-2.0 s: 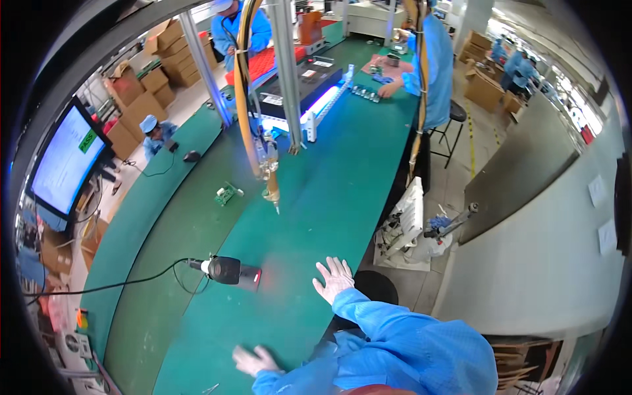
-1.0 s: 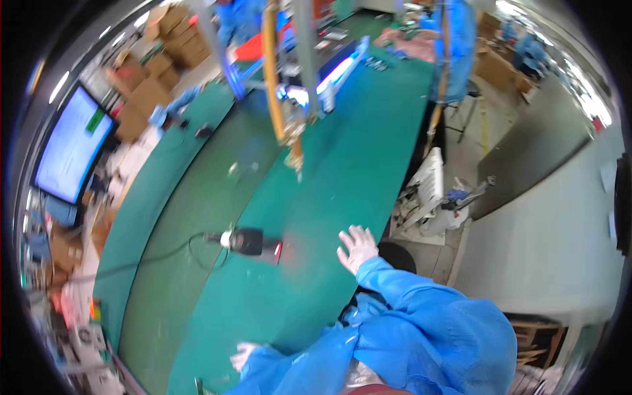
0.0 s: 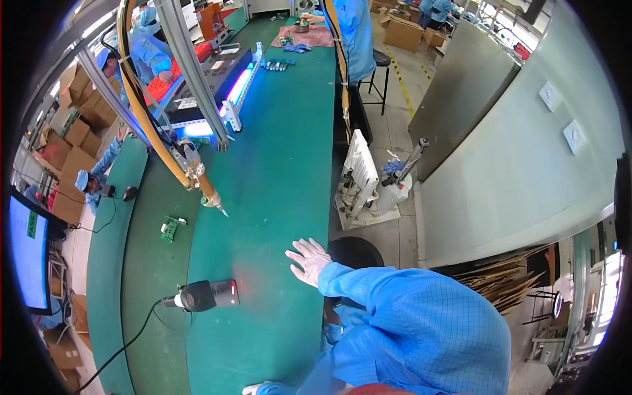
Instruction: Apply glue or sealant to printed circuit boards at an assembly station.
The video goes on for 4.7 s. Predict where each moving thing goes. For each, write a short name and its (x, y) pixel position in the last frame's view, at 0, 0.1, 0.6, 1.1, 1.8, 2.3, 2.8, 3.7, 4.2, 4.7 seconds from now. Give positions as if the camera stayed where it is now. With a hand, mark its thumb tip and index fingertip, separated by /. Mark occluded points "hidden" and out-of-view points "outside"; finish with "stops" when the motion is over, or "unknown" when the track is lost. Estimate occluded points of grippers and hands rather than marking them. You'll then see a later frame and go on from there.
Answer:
green circuit board with white connectors: (171, 228) (171, 228) (171, 228) (171, 228) (146, 253) (164, 262) (226, 292) (179, 304) (212, 288) (228, 285)
glue dispenser gun with yellow hose: (208, 194) (208, 194) (208, 194) (208, 194) (208, 194) (208, 194) (208, 194) (207, 197) (253, 223) (252, 248)
left hand: (235, 359)/(230, 360) (238, 359)/(233, 360) (244, 375)/(241, 378) outside outside outside (287, 312)/(241, 294) (270, 288)/(221, 289) (283, 269)/(245, 272) (301, 268)/(263, 263)
right hand: (294, 267)/(290, 251) (295, 266)/(290, 251) (295, 269)/(290, 254) (255, 259)/(251, 242) (170, 252)/(175, 222) (204, 261)/(204, 244) (297, 281)/(264, 251) (198, 194)/(202, 193) (249, 210)/(247, 207) (247, 234)/(245, 235)

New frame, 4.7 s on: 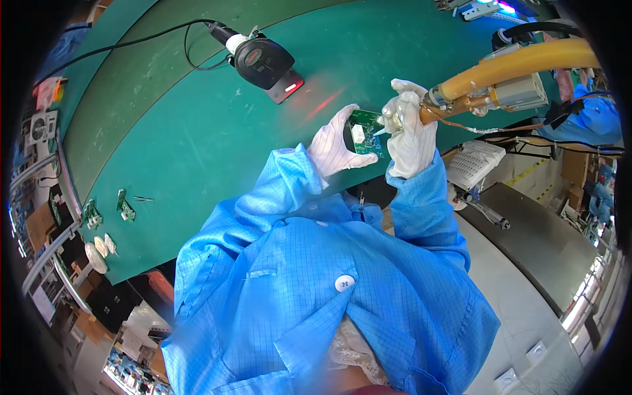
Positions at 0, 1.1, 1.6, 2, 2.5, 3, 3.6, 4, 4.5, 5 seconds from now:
green circuit board with white connectors: (365, 134) (351, 138) (350, 138) (348, 138) (347, 137) (347, 136) (342, 134) (342, 135) (342, 135) (322, 145)
glue dispenser gun with yellow hose: (403, 117) (394, 116) (389, 114) (389, 115) (387, 114) (388, 115) (382, 120) (382, 120) (381, 120) (391, 102)
left hand: (373, 160)/(353, 108) (353, 164)/(341, 114) (353, 164)/(341, 113) (351, 163)/(338, 112) (350, 162)/(339, 113) (351, 160)/(338, 110) (346, 156)/(335, 109) (346, 157)/(334, 109) (346, 158)/(335, 110) (320, 169)/(315, 123)
right hand: (406, 93)/(395, 85) (394, 95)/(383, 84) (390, 94)/(379, 84) (391, 93)/(379, 84) (391, 91)/(378, 80) (394, 91)/(378, 80) (386, 100)/(375, 85) (389, 98)/(377, 83) (399, 100)/(377, 83) (412, 82)/(384, 67)

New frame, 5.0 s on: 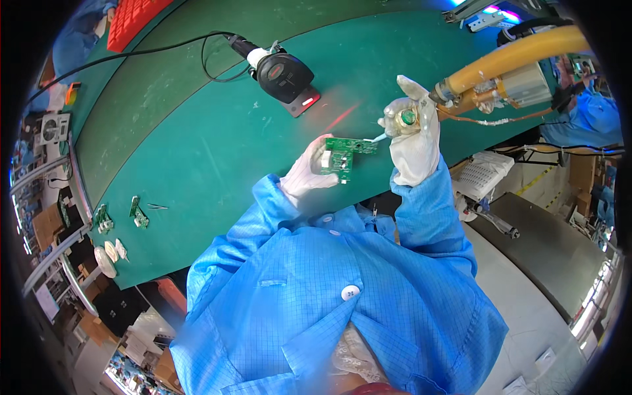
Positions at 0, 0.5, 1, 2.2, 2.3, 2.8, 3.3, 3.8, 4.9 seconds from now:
green circuit board with white connectors: (341, 158) (332, 181) (350, 160) (359, 129) (353, 128) (323, 131) (313, 131) (324, 132) (347, 149)
glue dispenser gun with yellow hose: (409, 118) (417, 89) (428, 39) stops
left hand: (337, 181)/(332, 136) (313, 208)/(323, 150) (293, 168)/(334, 144) (307, 173)/(284, 138) (321, 180)/(289, 141) (322, 159)/(291, 136) (308, 152)/(321, 136) (323, 149)/(320, 137) (345, 160)/(348, 136)
right hand: (426, 98)/(399, 82) (424, 72)/(409, 64) (385, 192)/(395, 141) (408, 141)/(395, 139) (403, 141)/(385, 140) (353, 169)/(350, 155) (327, 178)/(343, 158) (321, 179)/(331, 162) (381, 152)/(376, 132)

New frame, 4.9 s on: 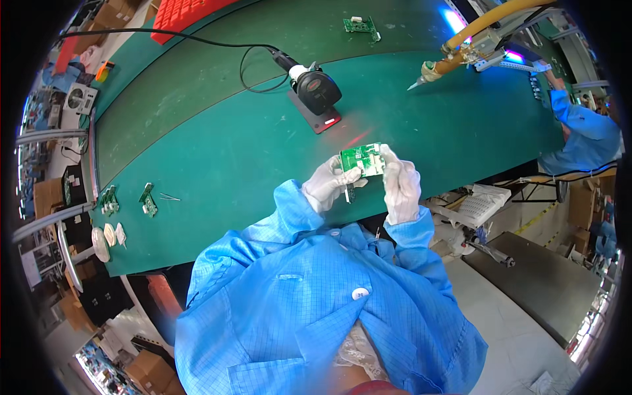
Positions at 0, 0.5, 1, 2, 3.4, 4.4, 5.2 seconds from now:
green circuit board with white connectors: (361, 161) (353, 155) (342, 122) (239, 179) hidden hidden (216, 174)
green circuit board with white connectors: (359, 27) (359, 27) (359, 27) (359, 27) (359, 27) (341, 127) (422, 151)
left hand: (359, 169)/(362, 152) (357, 161)/(355, 159) (346, 126)/(347, 132) (243, 195)/(238, 179) (226, 158)/(220, 154) (296, 118)/(293, 76) (357, 164)/(359, 149)
right hand: (390, 165)/(388, 148) (380, 156)/(378, 140) (369, 117)/(362, 107) (332, 177)/(337, 152) (353, 65)/(363, 60) (406, 95)/(391, 75) (411, 161)/(400, 154)

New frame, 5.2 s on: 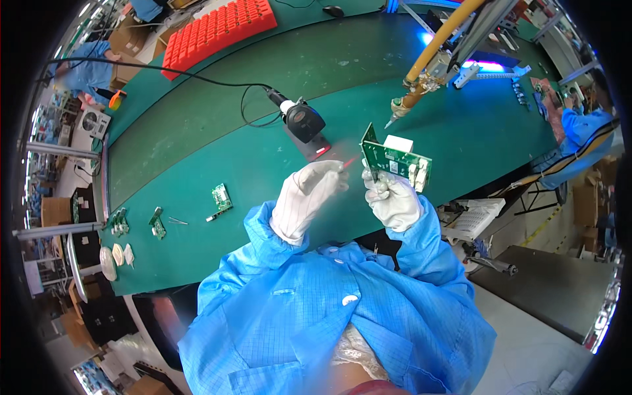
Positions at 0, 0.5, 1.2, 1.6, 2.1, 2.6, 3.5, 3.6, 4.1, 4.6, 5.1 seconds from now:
green circuit board with white connectors: (395, 163) (355, 153) (339, 145) (350, 141) (367, 166) (386, 194) (340, 162) (340, 165) (347, 165) (354, 171) (357, 175)
glue dispenser gun with yellow hose: (404, 105) (404, 105) (404, 105) (404, 105) (404, 105) (404, 105) (404, 105) (404, 105) (381, 103) (382, 119) (364, 138)
left hand: (334, 177)/(338, 167) (358, 191)/(343, 148) (349, 180)/(347, 157) (357, 185)/(349, 150) (361, 190)/(364, 175) (385, 226)/(372, 176) (332, 182)/(339, 170) (331, 184)/(338, 172) (344, 180)/(347, 174) (353, 185)/(353, 180) (361, 191)/(359, 186)
right hand: (387, 174)/(377, 169) (382, 164)/(377, 153) (358, 178)/(374, 172) (332, 197)/(347, 185) (417, 194)/(414, 179) (411, 194)/(381, 174) (414, 144)/(421, 133) (447, 115)/(443, 101) (422, 97)/(399, 89) (387, 110)/(392, 106) (378, 129)/(379, 120)

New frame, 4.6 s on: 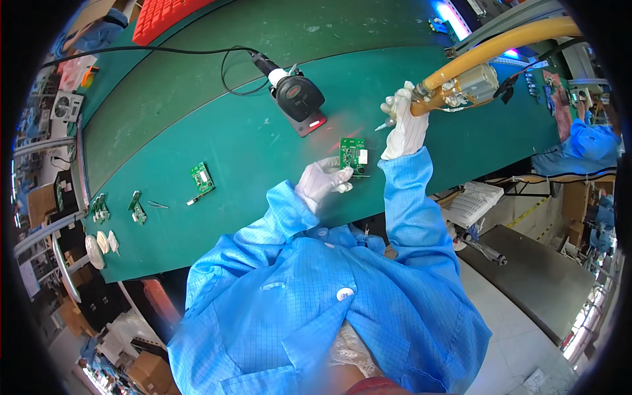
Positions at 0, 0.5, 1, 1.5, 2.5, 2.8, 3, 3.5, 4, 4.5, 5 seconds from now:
green circuit board with white connectors: (354, 157) (357, 159) (359, 160) (359, 159) (359, 156) (359, 156) (359, 156) (356, 154) (325, 142) (320, 130) (321, 125)
glue dispenser gun with yellow hose: (403, 110) (381, 135) (378, 140) (379, 138) (376, 148) (376, 148) (375, 149) (377, 149) (397, 151) (411, 149) (413, 146)
left hand: (351, 171)/(350, 162) (359, 176)/(356, 167) (360, 178)/(351, 163) (363, 180)/(353, 165) (359, 177)/(352, 162) (359, 176)/(352, 163) (358, 177)/(350, 163) (352, 175)/(344, 158) (304, 174)/(313, 145) (286, 153)/(311, 129) (294, 153)/(313, 126)
right hand: (401, 91)/(405, 84) (390, 115)/(389, 100) (389, 120)/(391, 103) (390, 118)/(392, 101) (387, 130)/(392, 108) (386, 131)/(394, 108) (389, 131)/(396, 109) (396, 132)/(397, 109) (417, 130)/(415, 110) (421, 132)/(425, 112) (422, 129)/(426, 109)

